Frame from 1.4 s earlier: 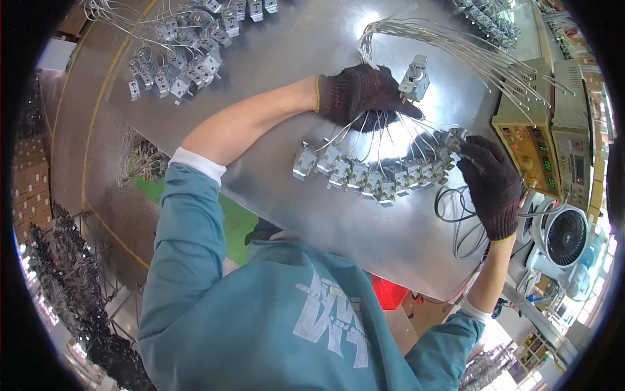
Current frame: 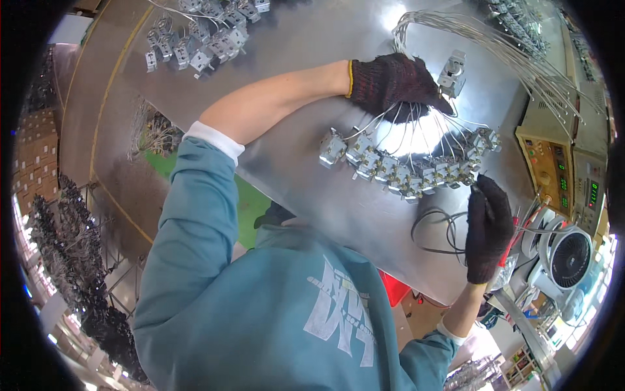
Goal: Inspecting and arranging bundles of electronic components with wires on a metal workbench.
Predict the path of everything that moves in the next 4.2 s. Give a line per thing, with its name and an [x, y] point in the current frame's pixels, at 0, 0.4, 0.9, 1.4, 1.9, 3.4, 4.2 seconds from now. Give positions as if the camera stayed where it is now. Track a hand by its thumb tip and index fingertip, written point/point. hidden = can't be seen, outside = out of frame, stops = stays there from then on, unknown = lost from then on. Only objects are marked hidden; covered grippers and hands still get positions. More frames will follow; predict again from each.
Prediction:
bundle of metal components with white wires: [415, 173] [415, 169] [417, 165] [428, 159] [440, 152] [450, 147] [454, 137]
test probe with black cable: [477, 186] [472, 181] [461, 179] [474, 191] [477, 193] [475, 207] [468, 207]
left hand: [416, 107]/[450, 110] [416, 106]/[448, 109] [412, 107]/[445, 105] [410, 104]/[447, 94] [411, 103]/[443, 89] [412, 99]/[427, 80] [409, 95]/[425, 72]
right hand: [474, 197]/[481, 180] [470, 194]/[474, 179] [460, 192]/[465, 176] [463, 184]/[470, 167] [465, 185]/[470, 168] [461, 193]/[467, 177] [450, 185]/[456, 168]

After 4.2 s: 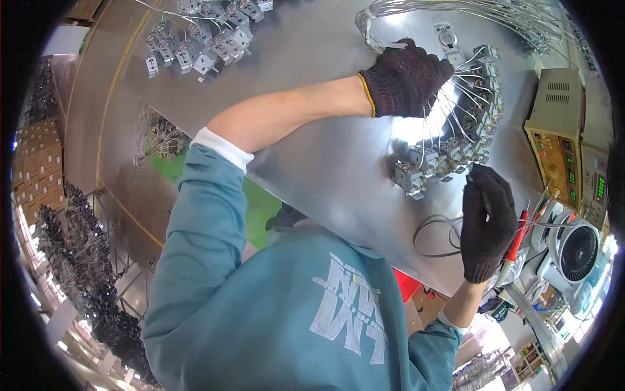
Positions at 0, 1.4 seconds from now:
test probe with black cable: [486, 209] [460, 212]
right hand: [469, 186]/[475, 170] [444, 192]/[451, 177]

